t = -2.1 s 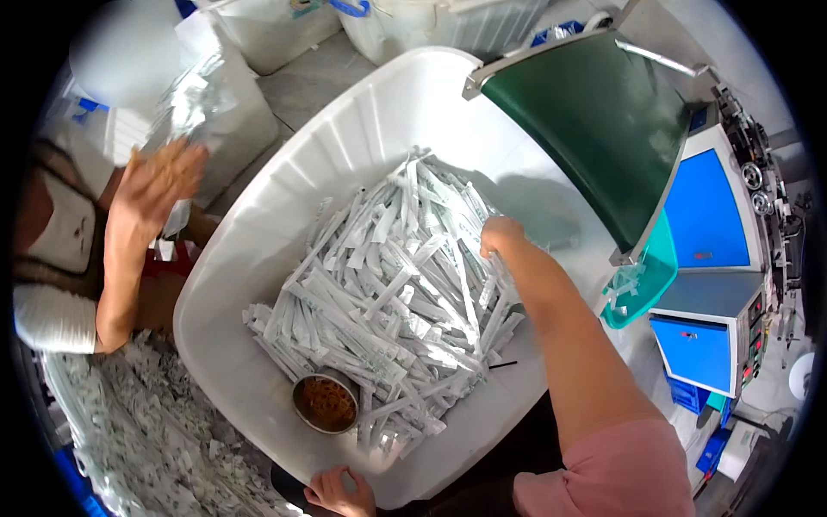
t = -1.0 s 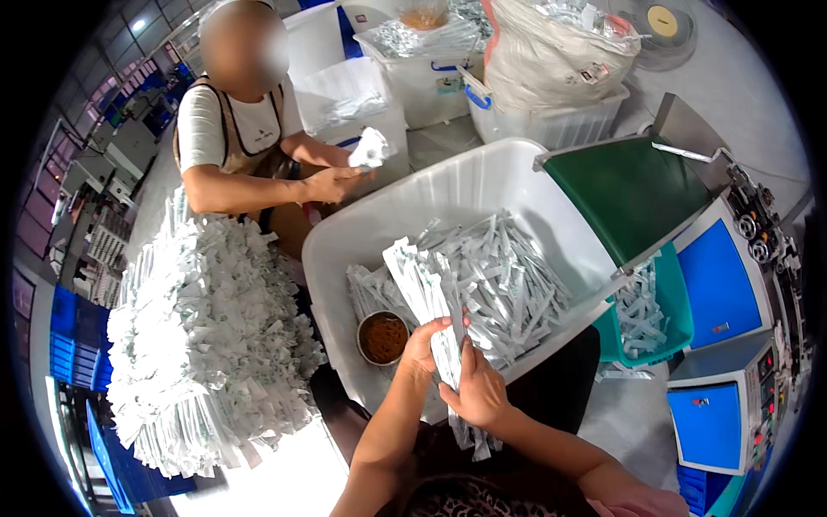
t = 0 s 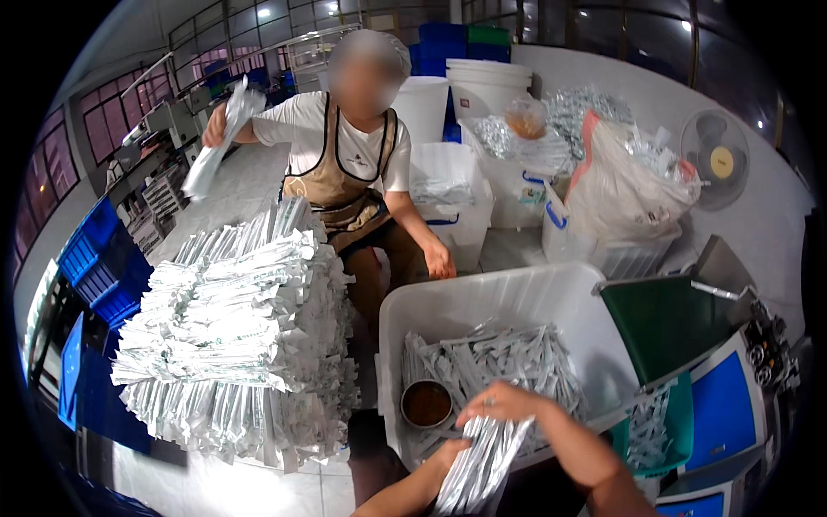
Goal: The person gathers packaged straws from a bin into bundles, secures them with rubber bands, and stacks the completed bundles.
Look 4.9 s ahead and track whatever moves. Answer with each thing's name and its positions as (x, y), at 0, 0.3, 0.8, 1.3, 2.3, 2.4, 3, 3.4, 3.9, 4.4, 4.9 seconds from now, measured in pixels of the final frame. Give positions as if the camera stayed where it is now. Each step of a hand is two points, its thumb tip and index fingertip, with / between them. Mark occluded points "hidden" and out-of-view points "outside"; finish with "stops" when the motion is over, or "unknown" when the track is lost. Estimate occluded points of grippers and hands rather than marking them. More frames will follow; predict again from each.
bundle of wrapped straws: (481, 465) (474, 461) (445, 447) (465, 449) (387, 447) (390, 447) (369, 443) (387, 427) (448, 432) (441, 440) (509, 451)
rubber band: hidden hidden hidden hidden hidden hidden hidden hidden (478, 374) (479, 408) hidden
left hand: (464, 442)/(502, 442) (485, 446)/(507, 433) (436, 438)/(463, 429) (471, 442)/(487, 440) (390, 448)/(402, 436) (389, 451)/(398, 439) (372, 453)/(380, 447) (401, 439)/(405, 431) (435, 450)/(448, 443) (448, 454)/(463, 451) (498, 469)/(509, 470)
right hand: (470, 414)/(464, 419) (461, 398)/(468, 402) (460, 462)/(449, 454) (482, 416)/(498, 376) (433, 423)/(433, 422) (431, 421)/(431, 421) (426, 421)/(426, 421) (415, 410)/(410, 392) (481, 371)/(476, 368) (470, 412)/(473, 372) (500, 432)/(479, 408)

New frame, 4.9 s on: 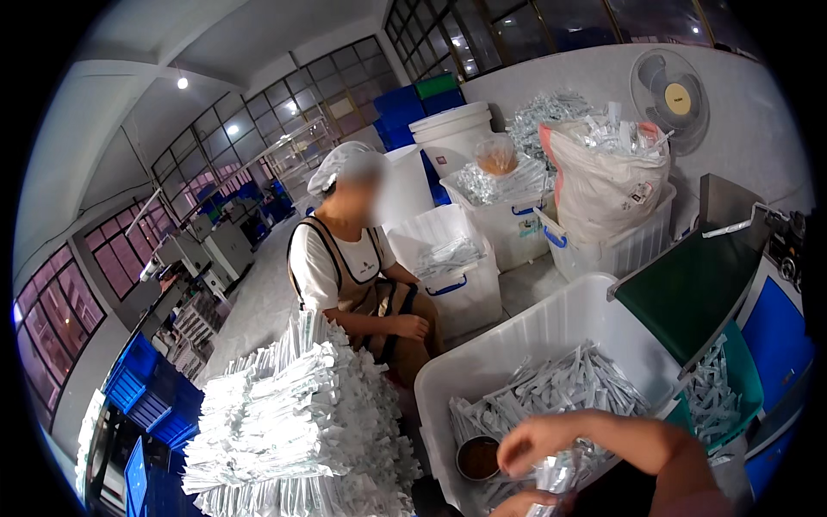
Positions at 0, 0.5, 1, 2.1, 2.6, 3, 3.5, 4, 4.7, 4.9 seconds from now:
bundle of wrapped straws: (556, 478) (523, 479) (352, 336) hidden hidden hidden hidden hidden hidden hidden
bundle of wrapped straws: hidden hidden hidden hidden hidden hidden hidden (610, 383) (605, 345) (530, 407)
left hand: (547, 498)/(562, 495) (524, 509)/(530, 496) (476, 499)/(445, 477) (442, 500)/(437, 498) (443, 493)/(441, 491) (445, 503)/(444, 498) (447, 499)/(447, 496) (452, 495)/(450, 492) (556, 441)/(525, 402) (577, 423)/(559, 405)
right hand: (530, 468)/(508, 451) (516, 492)/(510, 490) (379, 372)/(366, 325) (546, 418)/(553, 403) (601, 411)/(616, 410) (627, 407)/(641, 404) (616, 401)/(622, 399) (614, 403)/(618, 390) (592, 382)/(598, 359) (553, 430)/(559, 405)

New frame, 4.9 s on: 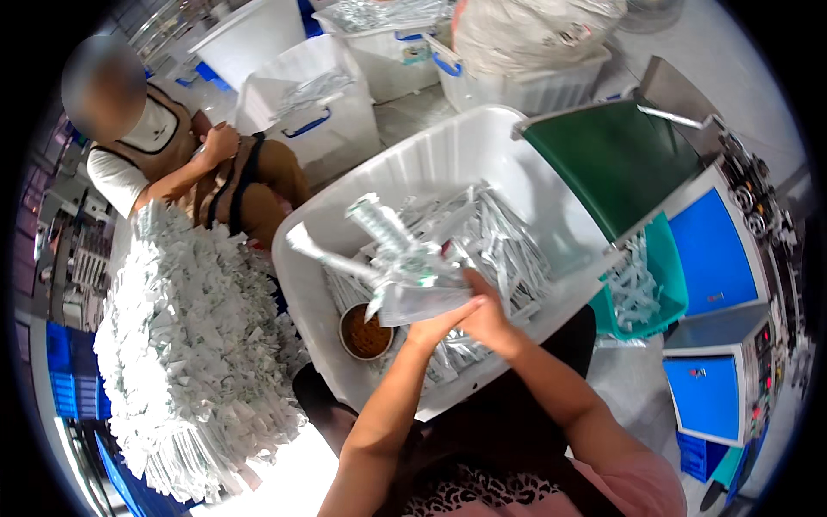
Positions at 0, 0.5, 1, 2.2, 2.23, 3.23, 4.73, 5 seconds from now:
bundle of wrapped straws: (413, 278) (322, 357) (284, 405) (423, 371) (426, 371) (456, 364) (346, 406) (347, 404)
left hand: (479, 304)/(453, 275) (361, 359)/(335, 336) (312, 433)/(288, 401) (407, 354)/(446, 329) (412, 355)/(451, 330) (460, 345)/(491, 332) (359, 412)/(360, 388) (352, 407)/(354, 384)
right hand: (448, 309)/(452, 275) (450, 340)/(441, 317) (410, 302)/(420, 288) (473, 433)/(474, 407) (477, 432)/(478, 409) (404, 277)/(399, 280) (383, 339)/(379, 331) (387, 333)/(387, 331)

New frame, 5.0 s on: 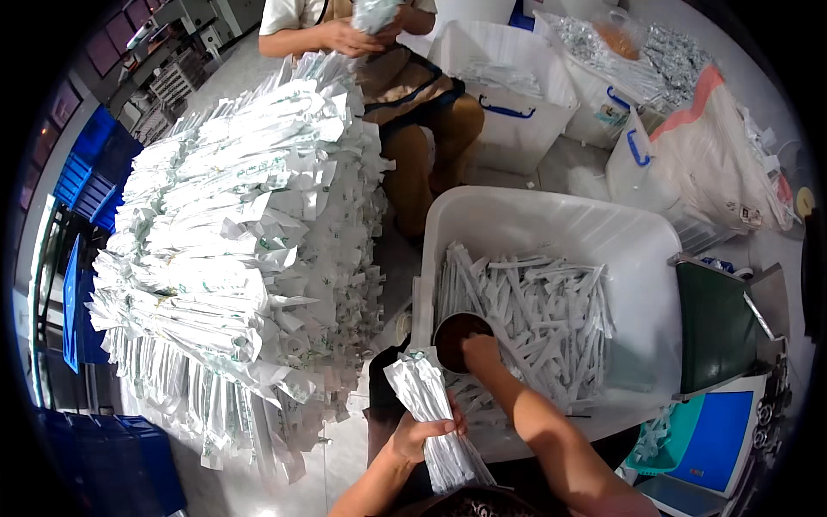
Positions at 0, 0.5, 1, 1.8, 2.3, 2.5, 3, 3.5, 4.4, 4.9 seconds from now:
bundle of wrapped straws: (437, 421) (475, 417) (473, 448) (552, 471) (476, 444) (329, 458) (207, 343) hidden hidden hidden
left hand: (445, 430)/(452, 404) (503, 421)/(496, 397) (486, 455)/(509, 433) (559, 476)/(570, 459) (487, 516)/(483, 462) outside/(311, 432) (181, 324)/(157, 310) (147, 357)/(114, 355) (449, 435)/(450, 416) (443, 441)/(445, 431)
right hand: (466, 352)/(465, 350) (509, 403)/(512, 396) (572, 414)/(559, 425) (560, 476)/(558, 432) (486, 499)/(496, 437) outside/(414, 473) (254, 376)/(200, 355) (507, 369)/(520, 347) (568, 363)/(578, 359) (559, 366)/(567, 356)

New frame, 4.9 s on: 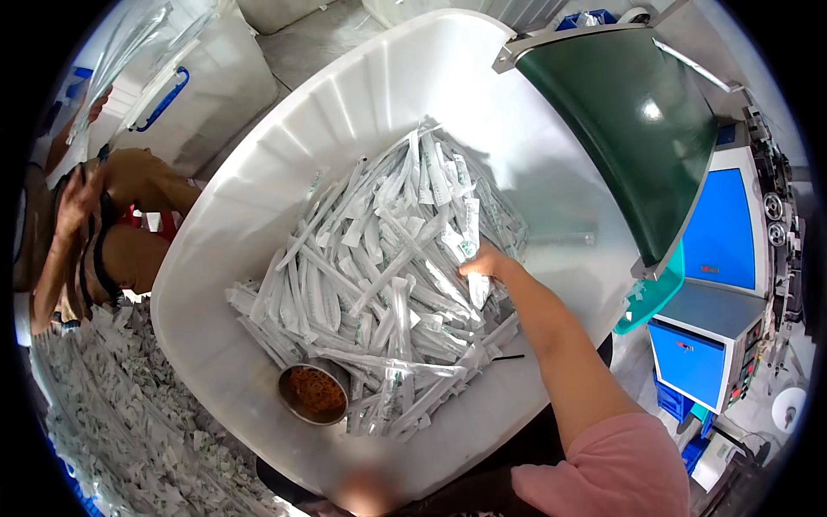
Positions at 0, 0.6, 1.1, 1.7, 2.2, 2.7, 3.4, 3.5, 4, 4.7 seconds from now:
bundle of wrapped straws: (468, 248) (502, 204) (353, 286) (202, 416) (167, 448) outside outside (386, 516) outside outside
left hand: (378, 480)/(369, 474) (395, 445)/(380, 433) (268, 376)/(158, 345) outside/(258, 393) (168, 466)/(142, 425) outside/(148, 482) outside/(397, 493) outside/(429, 499) outside/(443, 479) outside/(324, 515)
right hand: (447, 273)/(453, 244) (516, 242)/(510, 206) (455, 376)/(453, 290) (342, 423)/(333, 391) (373, 449)/(371, 397) outside/(383, 463) (399, 511)/(374, 395) (336, 504)/(306, 368) (278, 494)/(230, 462) outside

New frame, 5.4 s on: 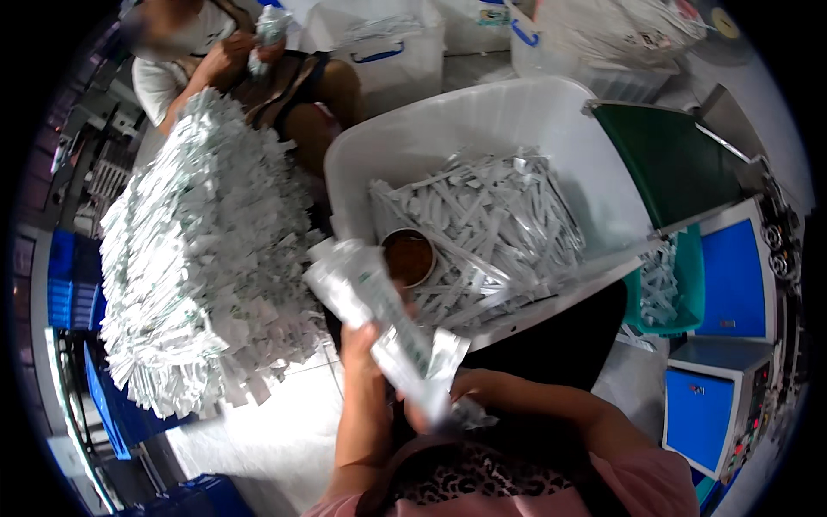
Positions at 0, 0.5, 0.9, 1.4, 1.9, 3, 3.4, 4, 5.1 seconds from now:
bundle of wrapped straws: (392, 333) (425, 293) (448, 330) (456, 333) (406, 324) (475, 349) (376, 335) (390, 319) (441, 333)
left hand: (365, 330)/(387, 283) (419, 282)/(437, 251) (438, 301)/(475, 283) (468, 343)/(478, 322) (401, 323)/(420, 300) (494, 351)/(523, 322) (381, 349)/(397, 315) (401, 324)/(405, 294) (456, 356)/(482, 323)
right hand: (445, 411)/(405, 401) (438, 370)/(433, 329) (483, 333)/(492, 274) (447, 244)/(427, 253) (505, 263)/(503, 254) (457, 276)/(453, 274) (421, 267)/(422, 266) (409, 257)/(404, 250) (458, 313)/(442, 235)

